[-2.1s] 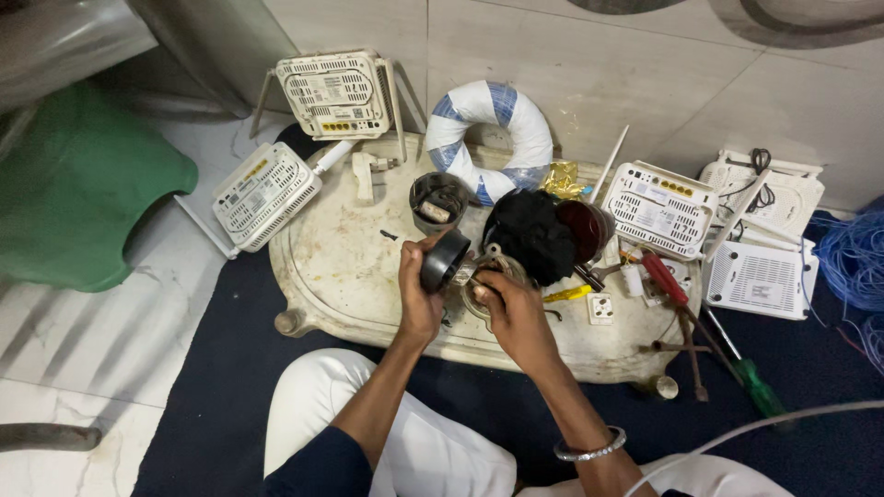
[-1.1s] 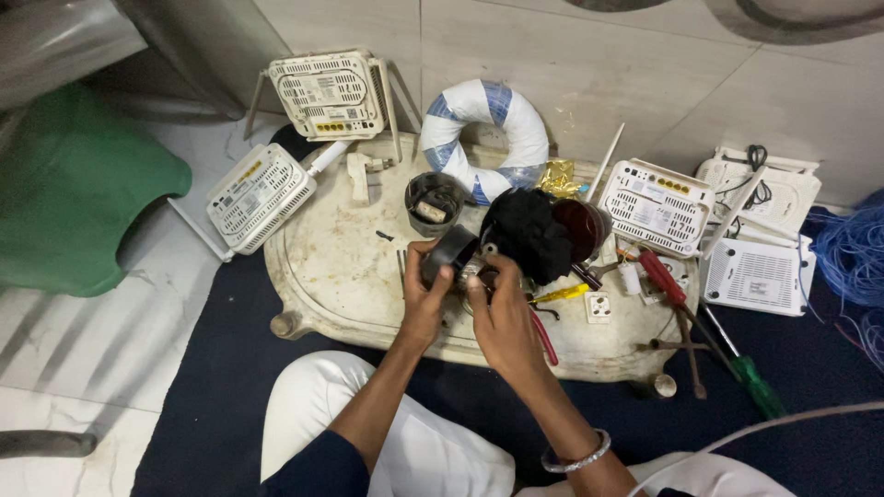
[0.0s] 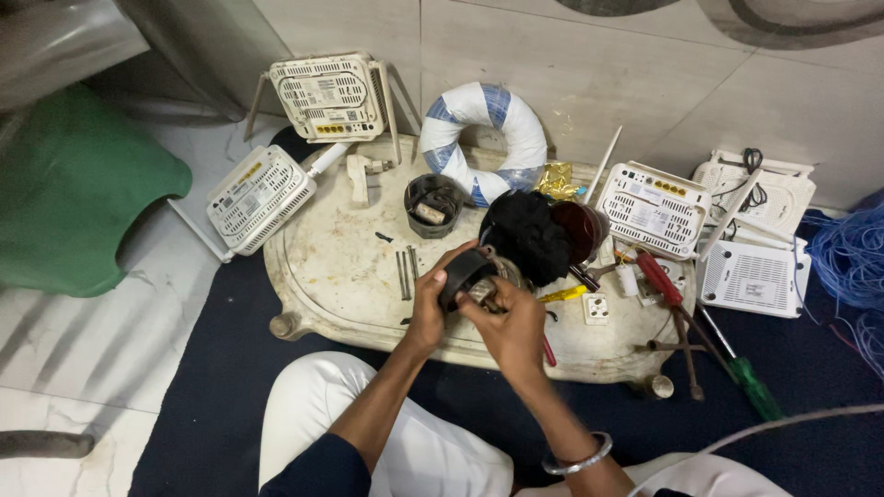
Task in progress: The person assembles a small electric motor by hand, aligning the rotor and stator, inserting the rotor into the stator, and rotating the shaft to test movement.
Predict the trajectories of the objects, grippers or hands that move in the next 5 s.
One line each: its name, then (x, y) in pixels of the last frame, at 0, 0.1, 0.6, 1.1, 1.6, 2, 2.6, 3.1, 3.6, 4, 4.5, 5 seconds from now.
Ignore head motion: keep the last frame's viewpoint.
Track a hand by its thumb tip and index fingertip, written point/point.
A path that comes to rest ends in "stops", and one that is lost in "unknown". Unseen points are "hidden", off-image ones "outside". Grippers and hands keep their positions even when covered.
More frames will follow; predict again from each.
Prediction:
black round motor cover: (464, 275) (465, 277) (463, 275) (472, 279) (472, 282) (462, 289) (461, 281) (444, 269) (445, 265) (449, 283) (443, 275) (413, 267)
metal rotor with shaft: (481, 289) (482, 290) (474, 294) (484, 292) (487, 297) (485, 296) (481, 294) (478, 292) (485, 279) (486, 276) (482, 280) (498, 275)
left hand: (442, 267)/(476, 243) (443, 269)/(476, 244) (440, 265)/(474, 244) (451, 274)/(485, 247) (454, 277)/(472, 266) (426, 273)/(456, 256) (480, 296)/(472, 245) (413, 253)/(442, 229) (448, 260)/(443, 224) (457, 270)/(464, 256) (467, 274)/(471, 265) (433, 244)/(432, 244)
right hand: (463, 300)/(474, 290) (465, 292)/(468, 296) (454, 315)/(484, 274) (469, 300)/(475, 292) (465, 307)/(477, 276) (467, 304)/(463, 280) (465, 296)/(464, 275) (458, 300)/(465, 280) (467, 287)/(483, 256) (469, 286)/(489, 253) (465, 291)/(488, 254) (486, 284)/(502, 262)

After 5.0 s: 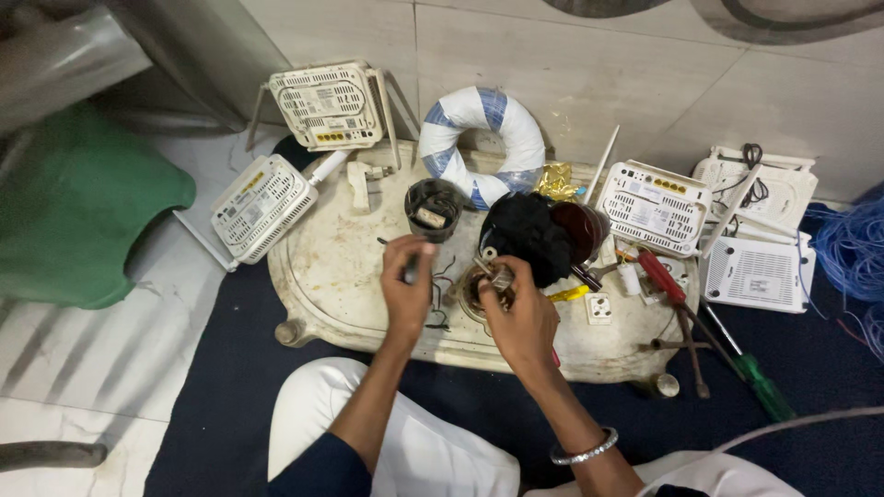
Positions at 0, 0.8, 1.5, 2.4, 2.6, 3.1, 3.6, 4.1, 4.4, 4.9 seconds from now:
black round motor cover: (413, 269) (432, 274) (442, 283) (450, 287) (448, 287) (439, 279) (446, 281) (446, 278) (443, 272) (445, 266)
metal rotor with shaft: (497, 275) (494, 278) (463, 297) (467, 296) (461, 300) (446, 285) (451, 284) (453, 281) (453, 274) (456, 269)
left hand: (432, 246)/(431, 246) (403, 252)/(418, 232) (396, 253)/(446, 252) (413, 256)/(454, 259) (412, 254)/(453, 260) (387, 249)/(439, 248) (405, 252)/(445, 249) (407, 252)/(447, 243) (417, 255)/(431, 240) (418, 249)/(439, 236)
right hand: (485, 285)/(501, 263) (478, 289)/(491, 267) (450, 311)/(473, 283) (449, 306)/(474, 292) (444, 315)/(469, 288) (446, 310)/(464, 280) (460, 298)/(472, 292) (461, 295)/(469, 281) (470, 290)/(470, 271) (478, 279)/(473, 266)

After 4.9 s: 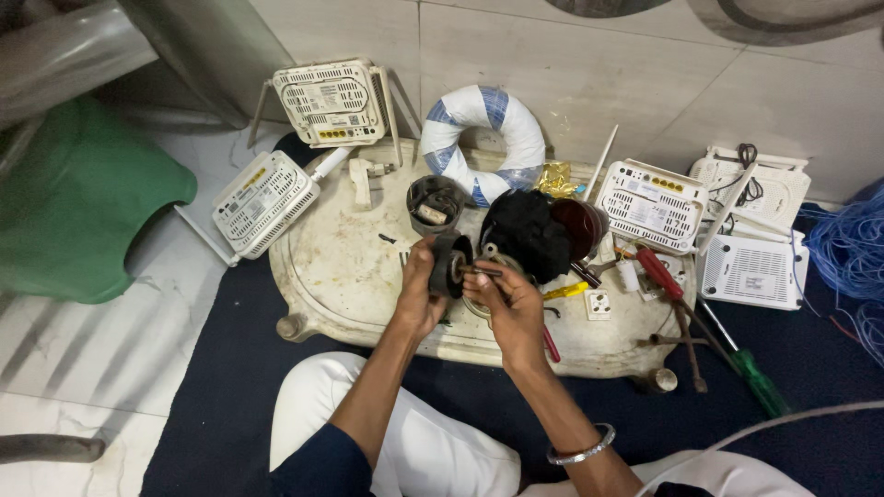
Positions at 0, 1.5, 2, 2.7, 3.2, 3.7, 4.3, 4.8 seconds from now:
black round motor cover: (447, 264) (417, 248) (395, 251) (392, 253) (442, 266) (459, 266) (441, 270) (441, 273)
metal rotor with shaft: (459, 266) (427, 245) (403, 250) (398, 251) (456, 266) (474, 277) (457, 271) (452, 275)
left hand: (421, 246)/(441, 234) (407, 250)/(410, 238) (366, 243)/(389, 223) (358, 247)/(386, 235) (431, 247)/(430, 250) (465, 262)/(445, 251) (428, 255)/(427, 248) (427, 252)/(445, 245)
right hand: (480, 276)/(475, 263) (494, 271)/(504, 253) (434, 335)/(433, 324) (471, 319)/(501, 239) (484, 329)/(505, 252) (477, 329)/(489, 256) (472, 314)/(491, 251) (464, 324)/(481, 244)

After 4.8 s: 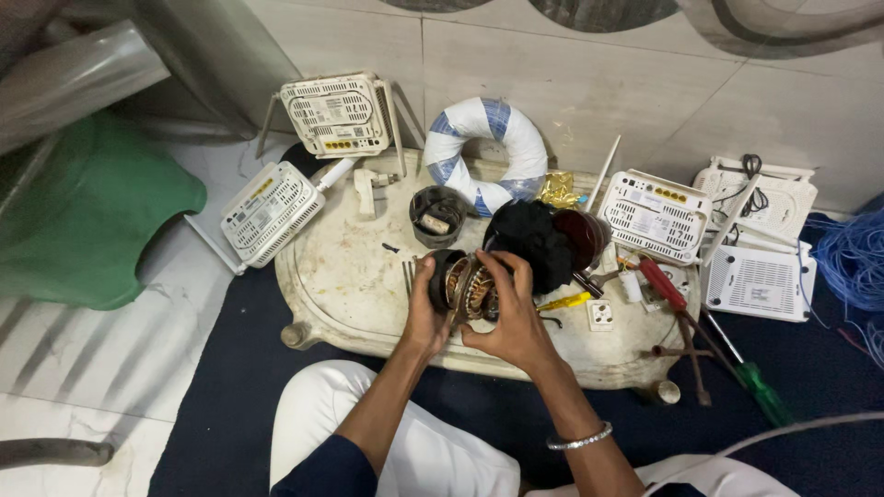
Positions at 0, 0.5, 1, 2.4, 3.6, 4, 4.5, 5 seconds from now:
black round motor cover: (442, 279) (440, 276) (444, 278) (447, 287) (445, 283) (458, 283) (467, 289) (471, 289)
stator housing with copper windings: (474, 289) (489, 288) (506, 272) (488, 298) (466, 294) (486, 290) (492, 294) (495, 295)
left hand: (428, 258)/(446, 251) (414, 254)/(447, 252) (417, 257)/(450, 253) (439, 261)/(477, 258) (435, 263)/(465, 253) (448, 272)/(466, 247) (460, 280)/(473, 250) (465, 280)/(478, 254)
right hand: (464, 330)/(481, 251) (466, 321)/(499, 245) (512, 299)/(504, 258) (516, 268)/(503, 258) (446, 333)/(468, 255) (460, 325)/(487, 249) (460, 333)/(482, 254) (461, 336)/(484, 254)

